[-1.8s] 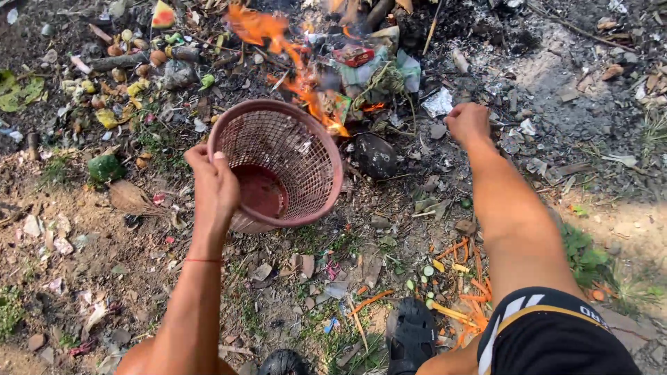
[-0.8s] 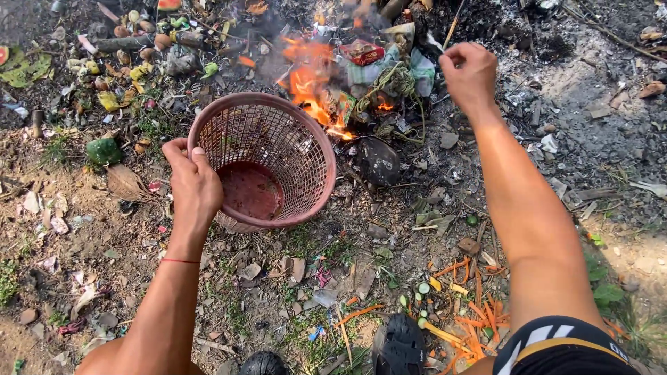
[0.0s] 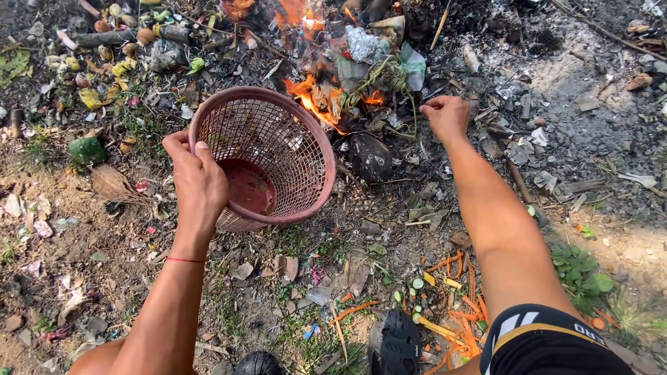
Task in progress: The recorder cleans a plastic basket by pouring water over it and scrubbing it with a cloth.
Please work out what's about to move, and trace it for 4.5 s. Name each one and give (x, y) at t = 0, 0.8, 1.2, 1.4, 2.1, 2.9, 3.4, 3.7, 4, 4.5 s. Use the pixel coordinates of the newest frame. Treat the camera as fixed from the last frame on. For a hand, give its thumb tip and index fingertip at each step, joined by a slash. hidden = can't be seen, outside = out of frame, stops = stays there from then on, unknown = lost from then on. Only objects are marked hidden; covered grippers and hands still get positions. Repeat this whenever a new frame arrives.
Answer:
pink plastic mesh basket: (261, 157) (259, 154) (254, 149) (253, 149) (239, 154) (248, 163) (254, 162) (255, 159) (247, 157) (209, 179)
sooty gray crumpled wrapper: hidden (433, 93) (446, 61) (435, 14) (345, 51) hidden hidden hidden hidden hidden
small gray charred scrap: hidden hidden hidden hidden hidden hidden (442, 74) (461, 45) (369, 24) hidden
left hand: (197, 140)/(191, 136) (193, 137)/(186, 132) (189, 133)/(184, 127) (186, 132)/(182, 127) (169, 144)/(167, 139) (177, 153)/(171, 148) (185, 151)/(178, 145) (186, 146)/(178, 140) (177, 146)/(173, 140) (125, 179)/(124, 175)
right hand: (422, 109)/(428, 105) (452, 97)/(454, 95) (478, 60)/(482, 58) (469, 26)/(470, 26) (355, 63)/(358, 55) (467, 86)/(470, 85) (441, 91)/(452, 74) (461, 57)/(469, 48) (383, 25)/(396, 16) (385, 39)/(396, 37)

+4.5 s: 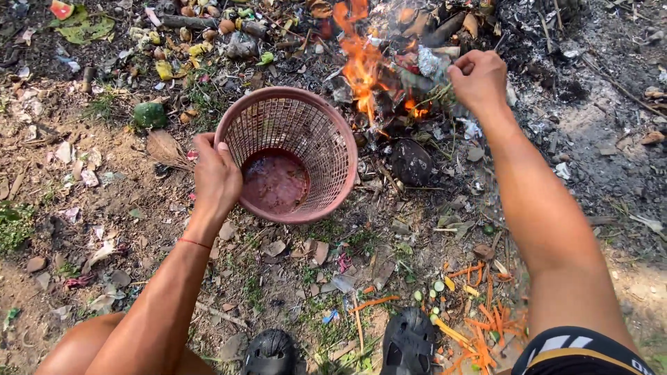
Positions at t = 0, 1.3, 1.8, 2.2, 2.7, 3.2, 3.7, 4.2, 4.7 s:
pink plastic mesh basket: (286, 155) (280, 180) (269, 182) (266, 187) (268, 186) (267, 184) (254, 179) (257, 186) (257, 184)
short brown stick: (385, 174) (388, 172) (365, 163) (356, 158) (388, 127) hidden hidden hidden hidden
left hand: (221, 140)/(218, 138) (217, 165)/(214, 161) (204, 170)/(199, 166) (198, 176)/(196, 171) (202, 173)/(199, 170) (201, 170)/(197, 164) (188, 169)/(186, 166) (188, 180)/(183, 167) (189, 179)/(183, 165)
right hand: (451, 67)/(459, 67) (399, 204)/(398, 197) (372, 190)/(374, 183) (355, 154)/(353, 155) (389, 142)/(388, 139) (421, 81)/(426, 74) (382, 154)/(384, 154) (333, 170)/(332, 141) (333, 163)/(333, 135)

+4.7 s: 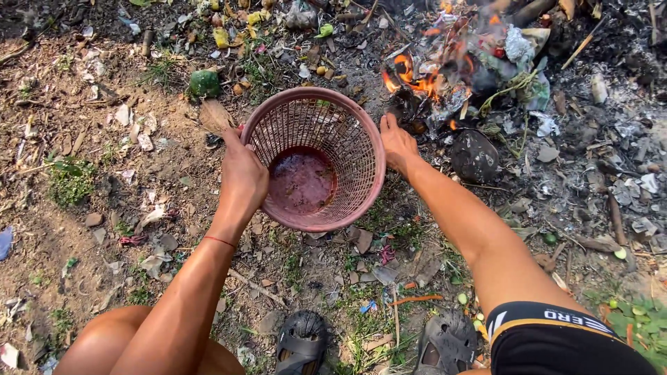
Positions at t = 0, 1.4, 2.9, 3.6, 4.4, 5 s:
pink plastic mesh basket: (312, 159) (313, 157) (280, 141) (279, 142) (290, 145) (288, 142)
thin pale twig: hidden hidden (391, 137) (406, 108) (381, 111) (371, 110)
left hand: (247, 147)/(241, 132) (250, 151)/(246, 134) (216, 137)/(214, 132) (218, 140)/(210, 125) (235, 141)/(226, 115) (224, 137)/(220, 118)
right hand: (383, 146)/(386, 116) (485, 98)/(487, 93) (395, 152)/(396, 152) (404, 122)/(402, 124) (380, 126)/(379, 126) (366, 123)/(364, 128)

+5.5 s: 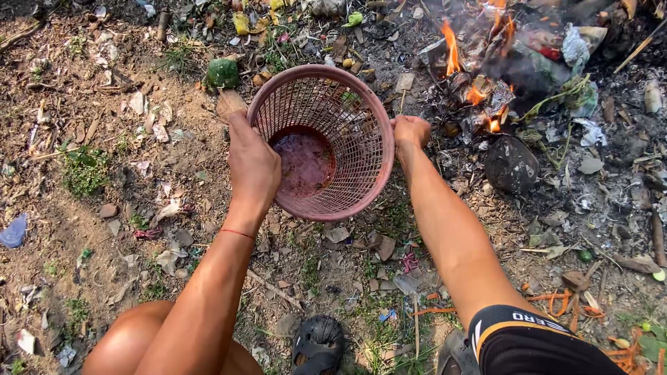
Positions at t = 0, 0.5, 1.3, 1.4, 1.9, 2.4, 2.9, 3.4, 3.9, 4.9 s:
pink plastic mesh basket: (320, 143) (320, 143) (321, 143) (319, 143) (321, 143) (326, 142) (326, 143) (323, 143) (325, 142) (343, 145)
thin pale twig: (402, 102) (407, 91) (403, 98) (403, 98) (410, 85) (412, 75) (380, 82) (371, 68) (371, 68) hidden
small tan cardboard scrap: (404, 81) (409, 70) (405, 76) (405, 76) (412, 67) (415, 58) (412, 58) (412, 58) (405, 66) (503, 71)
left hand: (254, 133)/(248, 115) (253, 134)/(249, 116) (256, 135)/(249, 113) (254, 135)/(250, 115) (256, 134)/(251, 114) (260, 132)/(255, 112) (258, 134)/(252, 113) (257, 131)/(253, 115) (257, 129)/(253, 117) (286, 127)/(278, 104)
right hand: (397, 117)/(395, 120) (407, 111)/(405, 111) (401, 114)/(399, 117) (401, 112)/(400, 115) (406, 102)/(404, 104) (407, 88)/(403, 93) (396, 95)/(395, 97) (386, 73)/(389, 72) (393, 82)/(394, 81) (516, 73)/(521, 71)

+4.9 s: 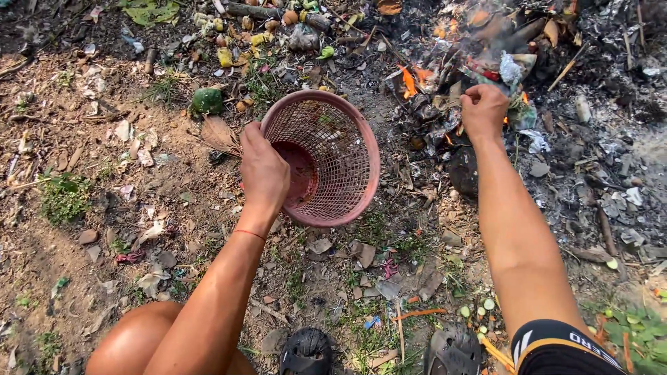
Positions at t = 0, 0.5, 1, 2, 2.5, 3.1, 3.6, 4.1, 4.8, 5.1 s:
pink plastic mesh basket: (319, 158) (302, 138) (296, 126) (291, 119) (294, 130) (294, 142) (292, 140) (293, 139) (303, 135) (313, 132)
small black charred lump: hidden hidden hidden hidden hidden hidden (386, 151) (389, 144) (463, 107) hidden
left hand: (266, 144)/(259, 123) (238, 127)/(240, 111) (244, 127)/(233, 89) (240, 119)/(226, 83) (247, 128)/(231, 97) (261, 142)/(250, 106) (253, 137)/(241, 102) (258, 138)/(245, 101) (298, 139)/(290, 104) (299, 140)/(288, 96)
right hand: (466, 95)/(470, 93) (377, 128)/(375, 117) (364, 112)/(370, 87) (370, 117)/(373, 109) (386, 140)/(392, 137) (378, 162)/(382, 150) (382, 159)/(390, 148) (387, 150)/(388, 149) (457, 106)/(467, 100) (450, 106)/(455, 103)

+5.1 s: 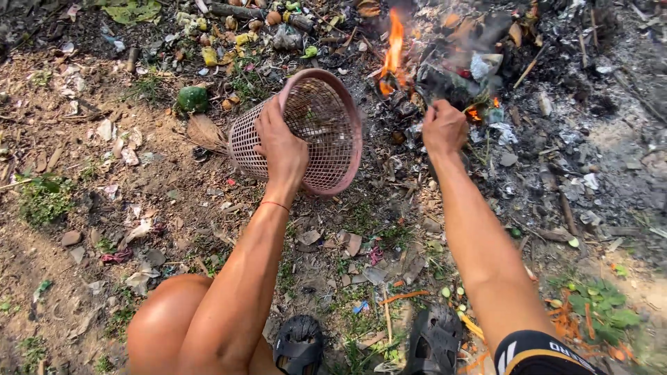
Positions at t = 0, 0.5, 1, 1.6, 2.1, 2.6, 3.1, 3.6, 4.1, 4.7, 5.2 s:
pink plastic mesh basket: (302, 133) (341, 138) outside hidden hidden hidden hidden hidden hidden hidden hidden
left hand: (288, 141)/(277, 98) (284, 155)/(269, 131) outside unknown
right hand: (429, 108)/(433, 105) (452, 120)/(459, 90) outside unknown

